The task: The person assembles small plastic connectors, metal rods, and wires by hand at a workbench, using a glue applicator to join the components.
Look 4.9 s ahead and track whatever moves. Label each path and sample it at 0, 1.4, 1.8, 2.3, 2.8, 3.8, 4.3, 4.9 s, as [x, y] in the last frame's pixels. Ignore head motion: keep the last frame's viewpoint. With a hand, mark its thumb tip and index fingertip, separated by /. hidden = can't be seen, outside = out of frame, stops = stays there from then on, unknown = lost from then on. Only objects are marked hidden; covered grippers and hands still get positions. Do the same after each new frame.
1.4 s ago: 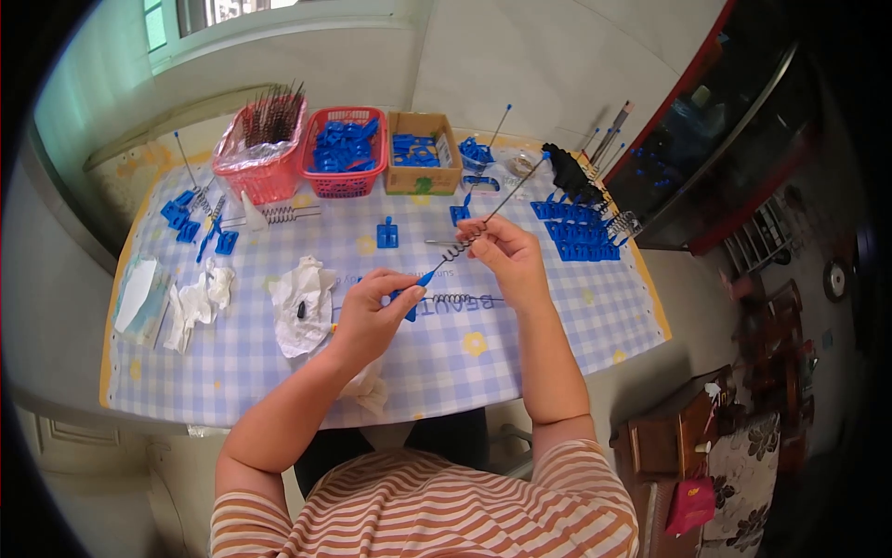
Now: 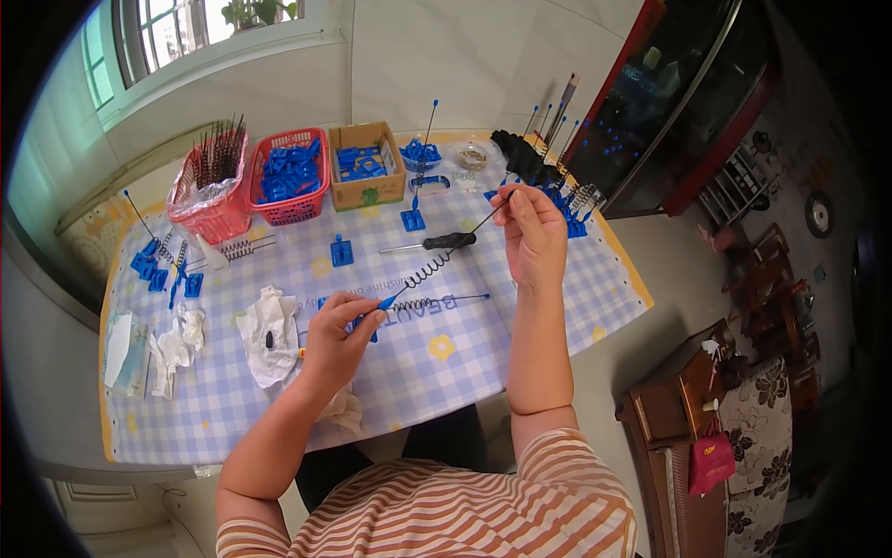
coiled black rod on blue base: [425, 271] [592, 239] [612, 236] [606, 229] stops
coiled black rod on blue base: [420, 170] [420, 170] [420, 170] [420, 170] [420, 170] [399, 240] [401, 254] [401, 256]
left hand: [380, 317]/[380, 306] [361, 307]/[350, 272] [353, 305]/[349, 276] [357, 306]/[352, 277] [362, 305]/[357, 278] [379, 306]/[372, 282] [384, 311]/[385, 297] [384, 313]/[386, 299]
right hand: [516, 194]/[501, 186] [580, 239]/[579, 233] [599, 238]/[601, 236] [598, 234]/[602, 232] [479, 221]/[486, 210] [386, 262]/[399, 267] [390, 271]/[403, 283] [388, 272]/[400, 282]

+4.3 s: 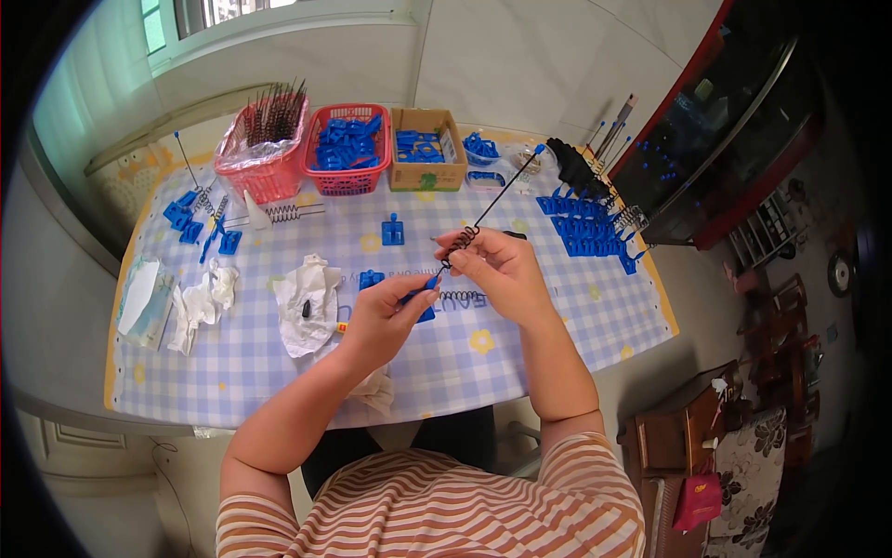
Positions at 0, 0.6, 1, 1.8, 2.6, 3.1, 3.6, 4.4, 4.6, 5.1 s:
coiled black rod on blue base: [461, 243] [462, 244] [462, 248] [473, 263] [467, 253] [468, 251] [475, 240] [502, 259] [619, 265] [638, 256]
left hand: [433, 297]/[435, 284] [433, 299]/[436, 285] [433, 296]/[436, 284] [434, 306]/[439, 298] [438, 301]/[443, 291] [438, 302]/[442, 291] [439, 305]/[439, 265] [446, 328]/[426, 248] [434, 315]/[419, 245] [426, 312]/[423, 259]
right hand: [452, 257]/[461, 272] [450, 258]/[458, 269] [456, 261]/[451, 239] [561, 181]/[548, 171] [463, 274]/[459, 255] [457, 273]/[463, 270] [464, 262]/[467, 260] [459, 304]/[468, 299] [585, 278]/[590, 280] [619, 264]/[622, 266]

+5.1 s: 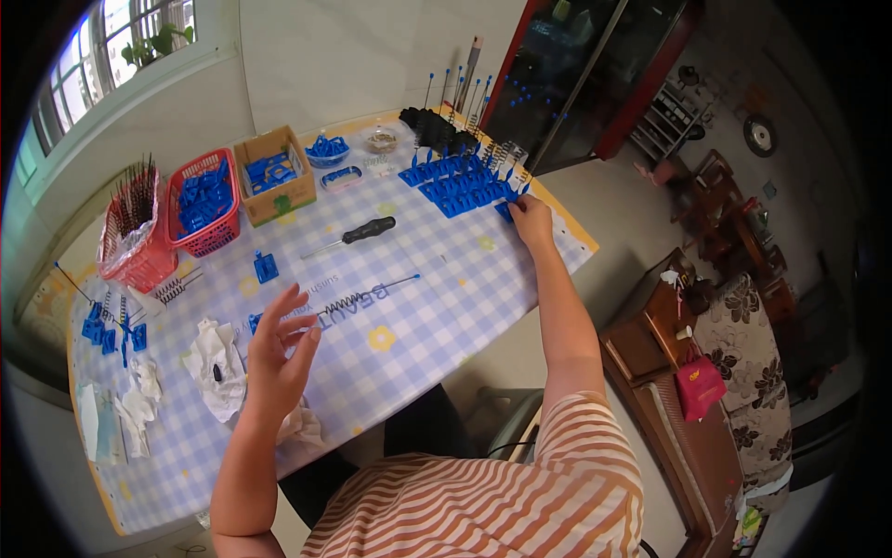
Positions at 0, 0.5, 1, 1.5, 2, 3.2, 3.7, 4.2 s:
left hand: [315, 333]/[292, 284] [315, 334]/[297, 287] [285, 317]/[282, 296] [224, 302]/[237, 308] [193, 300]/[204, 306] [202, 317]/[214, 329] [191, 316]/[193, 312] [194, 317]/[207, 326]
right hand: [510, 204]/[515, 204] [513, 203]/[517, 197] [389, 266]/[391, 258] [292, 277]/[310, 279] [304, 271]/[304, 268] stops

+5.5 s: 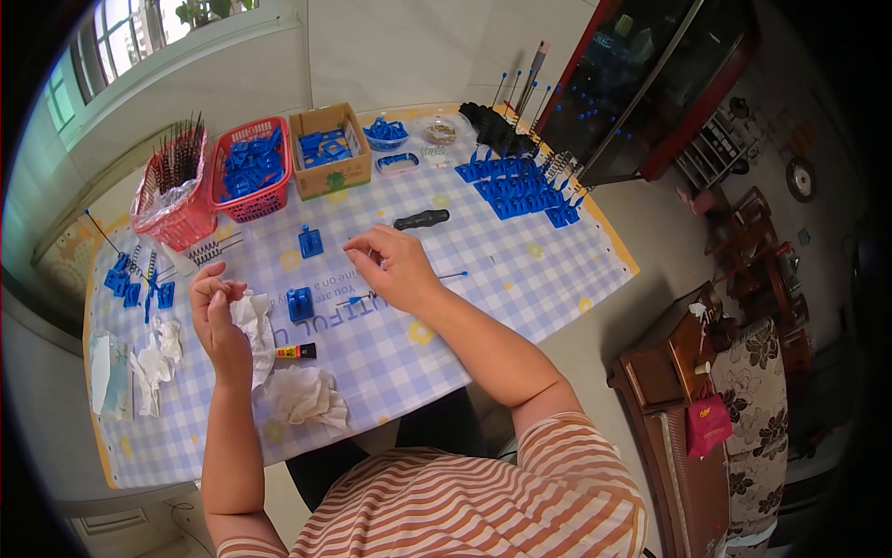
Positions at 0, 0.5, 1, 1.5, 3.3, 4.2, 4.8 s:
left hand: [215, 291]/[225, 288] [219, 288]/[227, 288] [217, 296]/[225, 289] [228, 291]/[231, 285] [268, 288]/[276, 283] [277, 290]/[291, 281] [274, 286]/[286, 279]

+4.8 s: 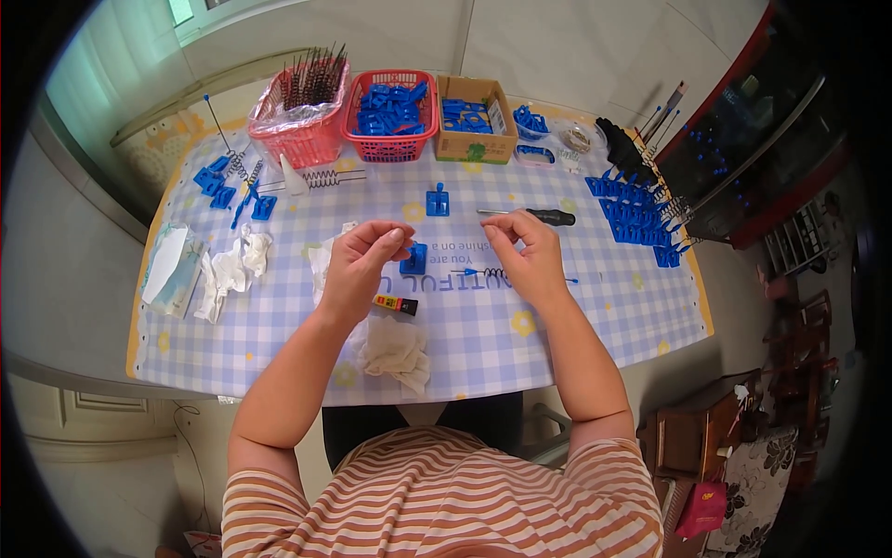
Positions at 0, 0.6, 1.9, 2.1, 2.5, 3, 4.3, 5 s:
left hand: [395, 232]/[408, 229] [393, 227]/[402, 231] [384, 233]/[392, 236] [378, 235]/[391, 233] [384, 225]/[393, 226] [386, 227]/[381, 224] [380, 341]/[391, 310] [403, 366]/[397, 359]
right hand: [489, 232]/[485, 226] [488, 230]/[486, 225] [486, 233]/[484, 228] [482, 236]/[481, 231] [481, 236]/[481, 231] [477, 244]/[476, 240] [413, 367]/[395, 345] [432, 360]/[428, 347]

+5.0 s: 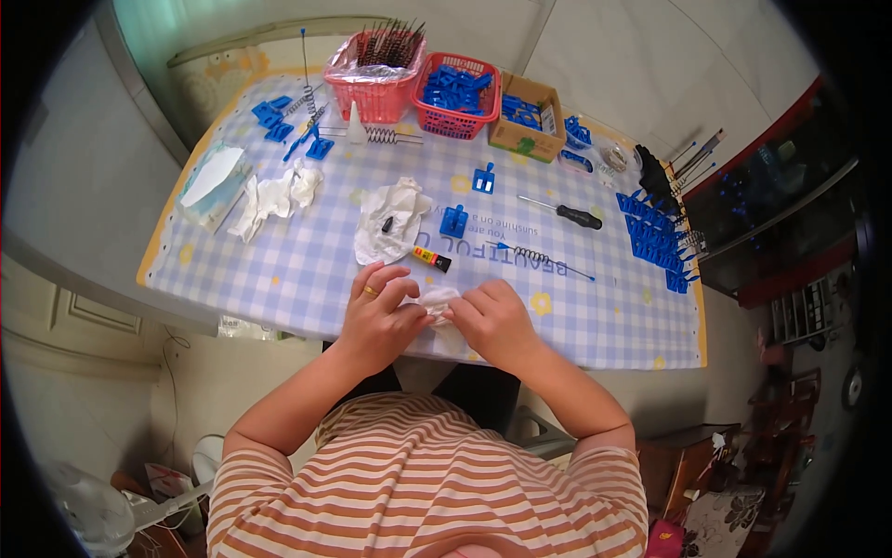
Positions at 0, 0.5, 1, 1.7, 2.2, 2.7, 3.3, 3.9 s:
crumpled white tissue: [438, 307] [435, 304] [439, 312] [436, 315] [438, 319] [453, 319] [438, 312] [436, 309]
left hand: [424, 320]/[422, 311] [421, 311]/[432, 294] [418, 316]/[426, 312] [428, 324]/[431, 301] [415, 322]/[416, 320] [437, 327]/[447, 305] [427, 333]/[419, 329] [401, 207]/[387, 215]
right hand: [453, 321]/[452, 307] [453, 319]/[439, 299] [448, 318]/[453, 311] [448, 333]/[438, 298] [470, 333]/[445, 311] [465, 325]/[468, 321] [482, 329]/[473, 320] [503, 254]/[502, 249]

